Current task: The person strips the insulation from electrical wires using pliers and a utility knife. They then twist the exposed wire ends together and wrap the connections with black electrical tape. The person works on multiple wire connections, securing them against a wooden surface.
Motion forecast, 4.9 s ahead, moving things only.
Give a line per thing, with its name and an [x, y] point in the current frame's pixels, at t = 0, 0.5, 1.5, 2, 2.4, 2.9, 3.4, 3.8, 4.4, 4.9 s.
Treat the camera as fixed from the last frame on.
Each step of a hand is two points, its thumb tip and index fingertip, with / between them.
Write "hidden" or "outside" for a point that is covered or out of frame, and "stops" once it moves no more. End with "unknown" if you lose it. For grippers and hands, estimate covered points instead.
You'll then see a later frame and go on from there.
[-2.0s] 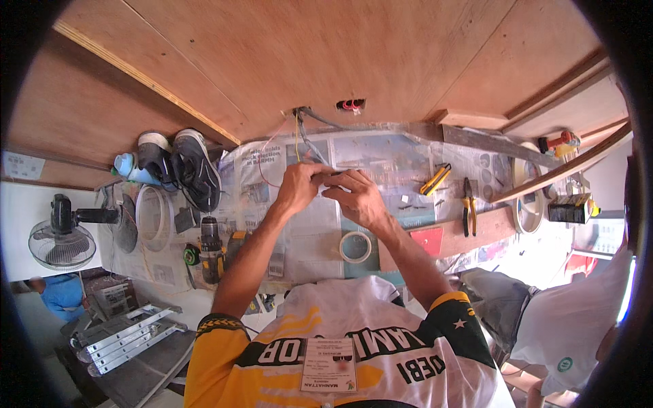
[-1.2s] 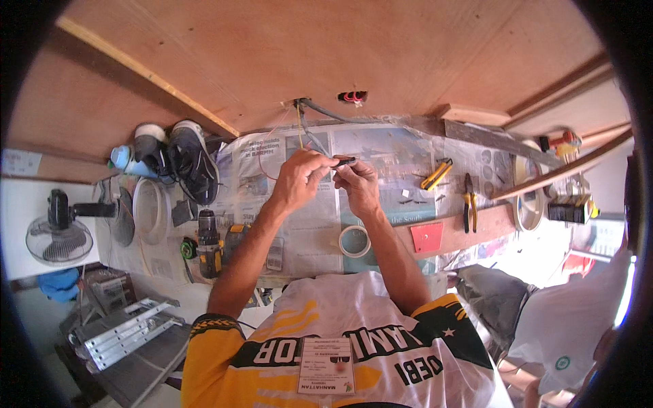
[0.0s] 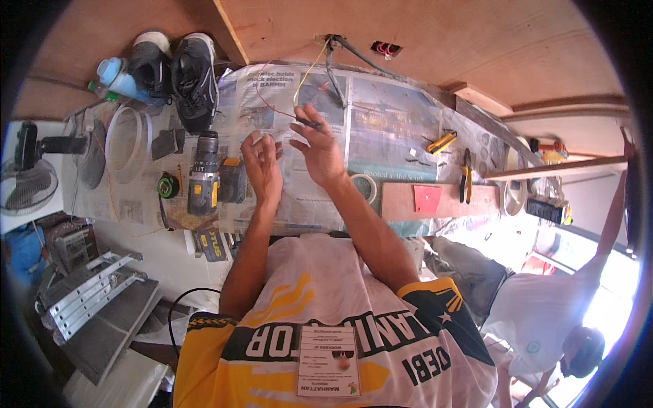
red and yellow wires with taped end: [296, 104] [305, 100] [299, 98] [304, 111] [300, 90] [261, 80] [301, 92] [309, 103] [305, 101] [304, 100]
yellow utility knife: [441, 142] [441, 142] [441, 142] [441, 142] [441, 142] [449, 146] [452, 153] [398, 112] [373, 92] [369, 89]
short gray cable piece: [335, 82] [335, 82] [334, 79] [336, 76] [321, 73] [322, 72] [324, 72] [322, 72] [321, 75] [316, 80]
left hand: [270, 137]/[260, 133] [330, 52]/[306, 56] [320, 44]/[312, 58] [312, 55]/[310, 59] [304, 51]/[310, 57] [300, 56]/[304, 49] [322, 52]/[323, 47] [323, 45]/[330, 55] stops
right hand: [311, 126]/[309, 109] [336, 117]/[334, 117] [330, 115]/[320, 115] [349, 78]/[350, 72] [321, 74]/[308, 81] [437, 139]/[453, 151] [442, 151]/[450, 155] [393, 120]/[393, 114] [383, 106]/[376, 87] [379, 112]/[373, 91]

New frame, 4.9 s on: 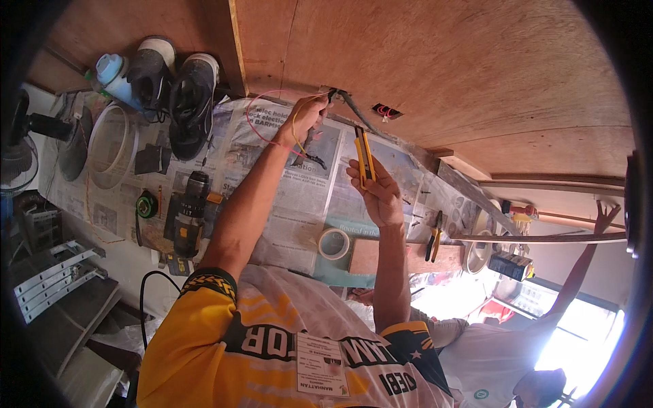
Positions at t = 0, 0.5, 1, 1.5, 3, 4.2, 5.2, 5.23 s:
red and yellow wires with taped end: [297, 148] [300, 148] [307, 153] [324, 162] [356, 176] [356, 176] [283, 162] [282, 163]
yellow utility knife: [363, 156] [363, 156] [370, 144] [359, 121] [360, 115] [421, 232] hidden hidden
short gray cable piece: [313, 131] [315, 131] [326, 105] [331, 107] [330, 139] [274, 153] stops
long gray cable: [358, 114] [358, 114] [358, 114] [358, 114] [358, 114] [358, 114] [336, 125] [331, 124]
left hand: [327, 98]/[332, 107] [333, 106]/[328, 112] [325, 107]/[330, 113] [330, 113]/[329, 106] [323, 135]/[323, 133] [277, 159]/[273, 149] [326, 104]/[322, 112] [328, 105]/[326, 115]
right hand: [368, 179]/[366, 154] [362, 166]/[358, 170] [367, 155]/[375, 157] [369, 132]/[374, 115] [355, 122]/[365, 119] [411, 231]/[426, 234] [334, 118]/[330, 123] [331, 120]/[328, 124]

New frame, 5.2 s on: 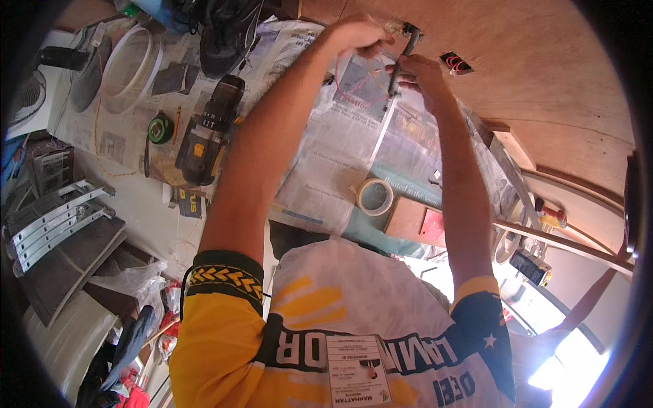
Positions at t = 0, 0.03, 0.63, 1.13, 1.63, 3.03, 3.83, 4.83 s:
red and yellow wires with taped end: [352, 73] [352, 74] [374, 58] [422, 57] [442, 61] [412, 59] [444, 77] [475, 73]
long gray cable: [400, 64] [395, 62] [420, 67] [390, 61] [393, 47] [392, 44] [376, 61] [367, 46]
left hand: [393, 38]/[386, 47] [396, 40]/[392, 50] [377, 28]/[383, 36] [370, 21]/[392, 31] [376, 15]/[385, 26] [393, 27]/[395, 35] [394, 41]/[386, 44] [403, 36]/[397, 36]
right hand: [400, 56]/[393, 61] [396, 57]/[390, 61] [419, 34]/[407, 43] [400, 70]/[380, 69] [402, 52]/[381, 58] [413, 38]/[391, 36] [405, 53]/[385, 59] [398, 45]/[386, 44]

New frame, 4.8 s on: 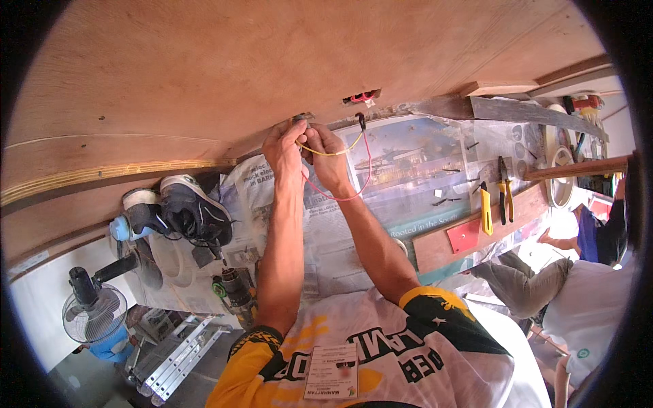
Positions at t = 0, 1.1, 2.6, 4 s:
red and yellow wires with taped end: [342, 163] [339, 158] [351, 131] [355, 141]
right hand: [309, 130]/[302, 135] [295, 126]/[296, 136] [308, 115]/[320, 121] [321, 122]/[319, 125]

